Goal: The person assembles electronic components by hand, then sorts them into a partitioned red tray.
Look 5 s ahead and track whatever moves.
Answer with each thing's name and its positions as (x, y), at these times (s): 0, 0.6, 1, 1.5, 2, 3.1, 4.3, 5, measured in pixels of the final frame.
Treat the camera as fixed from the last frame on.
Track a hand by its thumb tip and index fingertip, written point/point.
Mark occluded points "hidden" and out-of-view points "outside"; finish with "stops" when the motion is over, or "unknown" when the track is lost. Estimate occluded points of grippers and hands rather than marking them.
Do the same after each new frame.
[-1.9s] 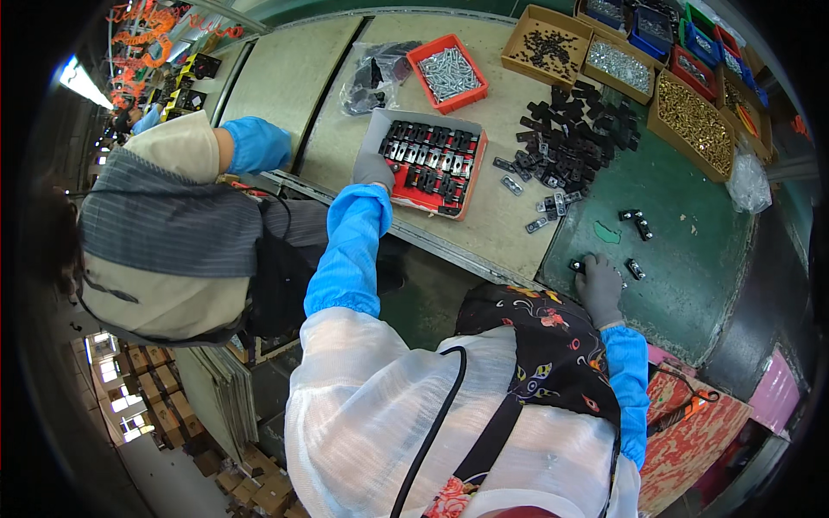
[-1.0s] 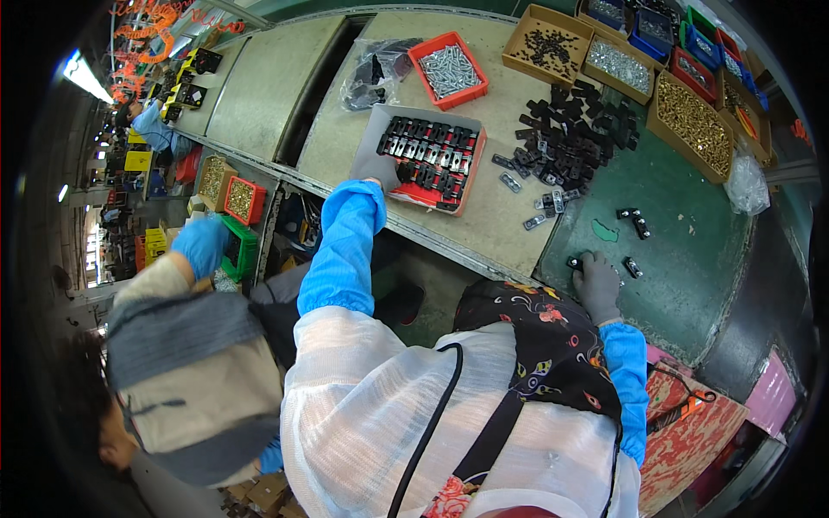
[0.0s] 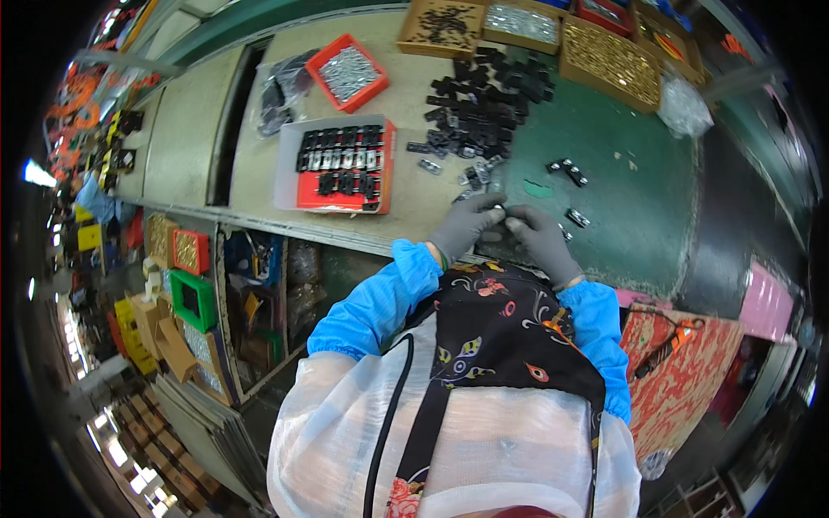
black and silver switch component: (500, 208) (307, 166) (302, 173) (307, 178) (314, 185) (314, 185) hidden hidden
black and silver switch component: (578, 218) (578, 218) (578, 218) (578, 218) hidden (583, 216) (525, 212) (476, 194)
left hand: (501, 212)/(501, 200) (319, 168)/(314, 151) (310, 180)/(306, 171) (310, 181)/(310, 176) (299, 173)/(304, 167) (508, 226)/(513, 210) (520, 215)/(525, 207) (479, 197)/(477, 174)
right hand: (509, 223)/(509, 211) (522, 228)/(519, 217) (517, 235)/(515, 224) (520, 236)/(516, 226) (561, 224)/(565, 212) (582, 225)/(588, 213) (527, 221)/(524, 205) (513, 209)/(508, 195)

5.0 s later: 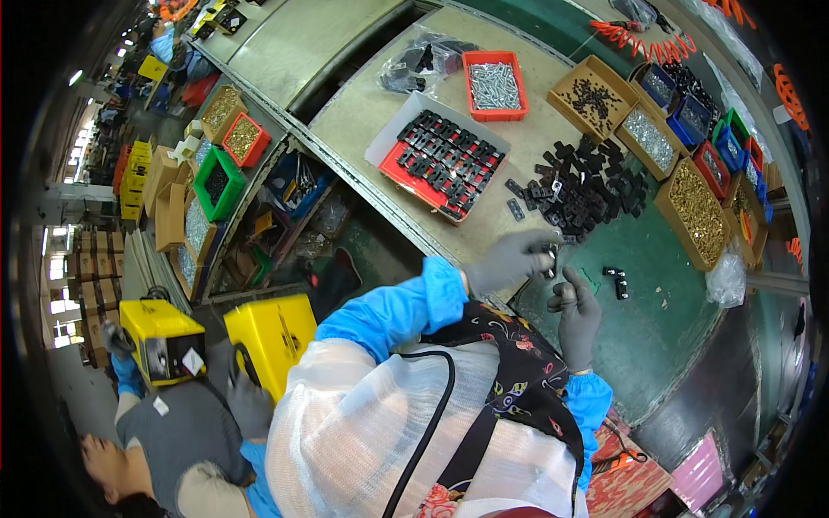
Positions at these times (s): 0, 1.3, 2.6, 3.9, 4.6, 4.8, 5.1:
black and silver switch component: (551, 259) (434, 196) hidden hidden hidden hidden hidden
black and silver switch component: hidden hidden (571, 309) (413, 177) (420, 185) (420, 177) hidden
left hand: (546, 261)/(553, 241) (419, 190)/(431, 193) (560, 301)/(563, 294) (400, 178)/(406, 173) (404, 183)/(415, 186) (413, 174)/(421, 172) (490, 221)/(505, 212)
right hand: (566, 286)/(566, 272) (582, 317)/(580, 307) (555, 310)/(566, 294) (560, 311)/(566, 295) (584, 317)/(589, 306) (584, 314)/(596, 303) (609, 291)/(630, 283)

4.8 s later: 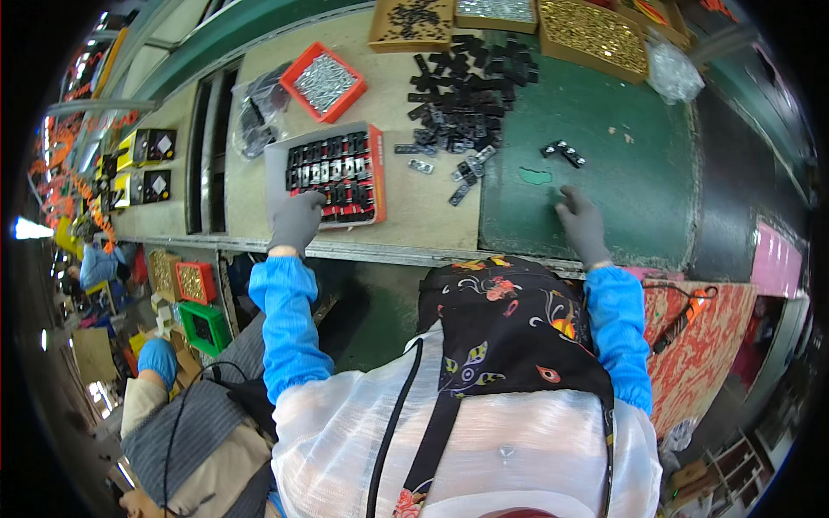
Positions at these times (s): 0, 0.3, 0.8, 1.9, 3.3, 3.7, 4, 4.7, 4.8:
black and silver switch component: (571, 155) (572, 155) (547, 188) (458, 227) (436, 184) (299, 190) hidden hidden hidden
left hand: (321, 207)/(327, 199) (397, 201)/(405, 182) (516, 204)/(508, 185) (461, 233)/(462, 212) (439, 188)/(429, 175) (306, 187)/(302, 187) (289, 196)/(288, 199) stops
right hand: (559, 205)/(564, 186) (568, 167)/(582, 146) (543, 197)/(549, 184) (479, 230)/(469, 210) (436, 200)/(434, 174) (501, 204)/(500, 176) (525, 215)/(524, 192) (528, 222)/(525, 200) (532, 221)/(529, 201)

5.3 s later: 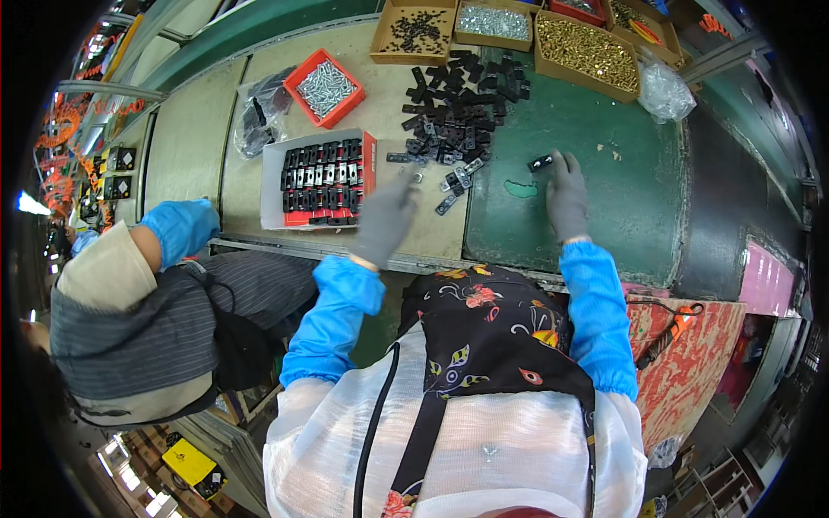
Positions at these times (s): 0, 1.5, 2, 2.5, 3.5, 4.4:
black and silver switch component: (540, 163) (439, 198) (340, 206) (299, 207) hidden hidden
left hand: (411, 195)/(412, 167) (434, 208)/(426, 194) (334, 199)/(338, 194) (290, 227)/(287, 224) (287, 213)/(281, 210) (304, 221)/(290, 211)
right hand: (555, 181)/(556, 155) (458, 214)/(454, 193) (438, 233)/(423, 206) (495, 243)/(492, 220) (521, 247)/(519, 226) (514, 252)/(512, 231)

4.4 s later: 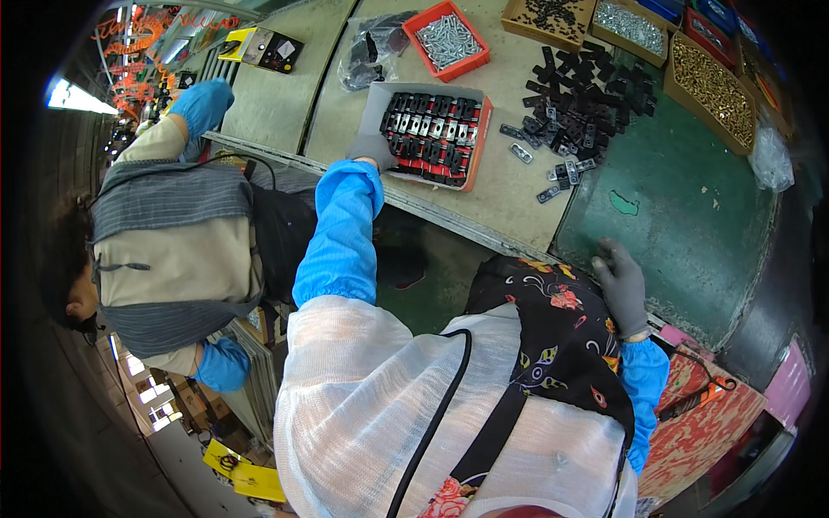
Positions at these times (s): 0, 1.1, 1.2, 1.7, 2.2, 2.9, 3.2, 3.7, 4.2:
black and silver switch component: hidden hidden hidden (418, 134) (434, 157) (404, 153) (403, 152) hidden hidden
left hand: (395, 165)/(383, 151) (396, 167)/(389, 158) (395, 167)/(388, 157) (410, 144)/(403, 132) (430, 181)/(426, 161) (426, 239)/(407, 212) (434, 252)/(418, 227) (426, 249)/(415, 225) (296, 273)/(274, 243)
right hand: (599, 263)/(604, 242) (598, 262)/(602, 243) (597, 262)/(602, 243) (572, 222)/(572, 198) (437, 167)/(450, 157) (411, 156)/(410, 149) (408, 166)/(409, 158) (408, 128)/(407, 114) (617, 229)/(621, 219)

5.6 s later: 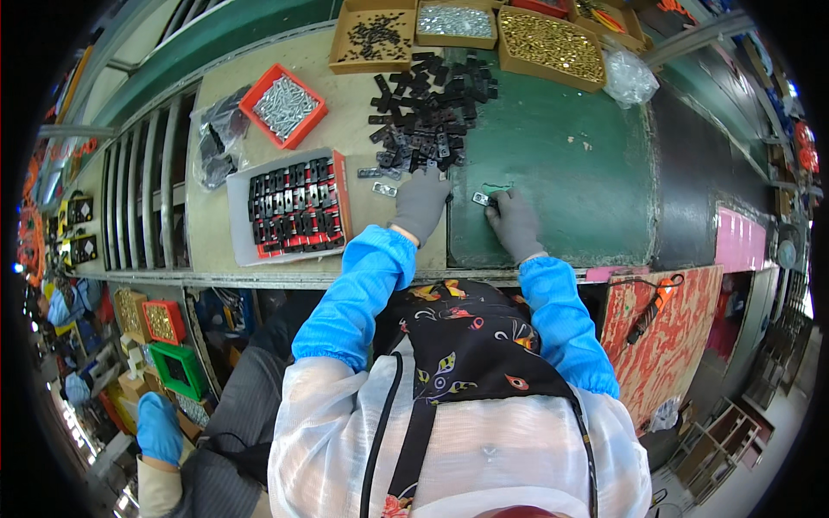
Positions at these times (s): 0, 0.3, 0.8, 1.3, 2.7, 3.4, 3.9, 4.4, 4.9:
flat black plate with metal insert: (483, 199) (486, 202) (526, 214) (527, 209) (500, 214) (500, 214) hidden hidden hidden
flat black plate with metal insert: hidden hidden hidden hidden (423, 206) (422, 205) (422, 211) (447, 183) (488, 179)
left hand: (437, 197)/(448, 186) (444, 198)/(447, 191) (486, 222)/(488, 213) (474, 229)/(485, 208) (426, 227)/(412, 206) (423, 234)/(413, 225) (424, 235)/(410, 221) (424, 235)/(415, 222) (388, 209)/(392, 195)
right hand: (490, 210)/(495, 199) (490, 213)/(496, 203) (521, 225)/(530, 217) (519, 219)/(526, 212) (443, 209)/(436, 196) (449, 215)/(443, 203) (433, 209)/(423, 204) (460, 194)/(458, 188) (454, 215)/(450, 200)

